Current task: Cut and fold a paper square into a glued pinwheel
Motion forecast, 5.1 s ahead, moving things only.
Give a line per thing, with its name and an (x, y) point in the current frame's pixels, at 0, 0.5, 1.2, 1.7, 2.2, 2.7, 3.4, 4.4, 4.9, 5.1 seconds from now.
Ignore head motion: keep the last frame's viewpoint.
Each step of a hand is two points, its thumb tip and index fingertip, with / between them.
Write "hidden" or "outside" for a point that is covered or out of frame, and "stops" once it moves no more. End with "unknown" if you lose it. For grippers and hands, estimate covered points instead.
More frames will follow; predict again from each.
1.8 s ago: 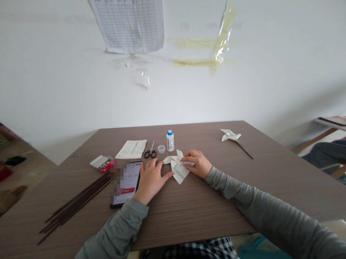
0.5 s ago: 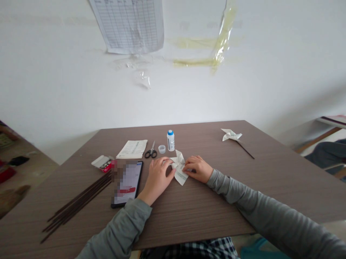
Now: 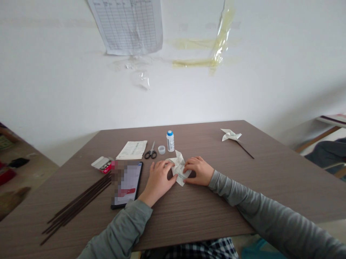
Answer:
right hand: (182, 182)/(183, 175) (184, 176)/(182, 173) (182, 170)/(183, 173) (183, 166)/(181, 168) (183, 168)/(181, 169) stops

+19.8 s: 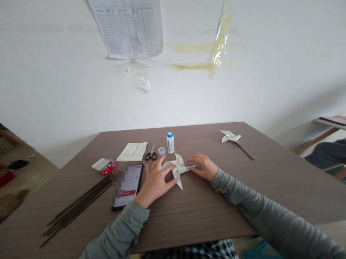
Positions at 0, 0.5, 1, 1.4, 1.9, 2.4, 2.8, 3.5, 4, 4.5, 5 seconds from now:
left hand: (175, 179)/(175, 168) (173, 177)/(175, 165) (141, 170)/(144, 166) (107, 166)/(110, 166) (106, 165)/(108, 167) (114, 164)/(110, 168) (111, 166)/(111, 167) (115, 168)/(112, 168) (109, 167)/(109, 168) (107, 162)/(110, 166) (139, 158)/(140, 162)

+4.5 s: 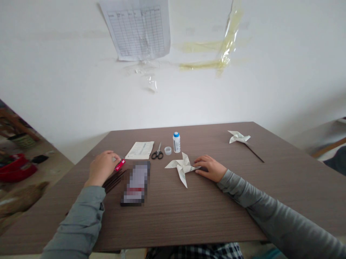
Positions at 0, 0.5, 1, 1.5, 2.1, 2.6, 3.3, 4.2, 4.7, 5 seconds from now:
small metal thumbtack: hidden (149, 156) (179, 163) (183, 164) (183, 165) (183, 163) (185, 165) hidden hidden hidden
left hand: (118, 159)/(120, 163) (146, 156)/(148, 160) (177, 163)/(179, 166) (181, 164)/(182, 168) (181, 164)/(182, 168) (179, 163)/(182, 166) (181, 164)/(183, 166) (177, 163)/(179, 165) (178, 162)/(180, 161) (179, 162)/(179, 160)
right hand: (193, 171)/(191, 169) (192, 170)/(191, 168) (191, 168)/(189, 166) (186, 166)/(184, 166) (183, 166)/(183, 167) (185, 164)/(184, 166) (184, 165)/(184, 166) (188, 164)/(188, 166) stops

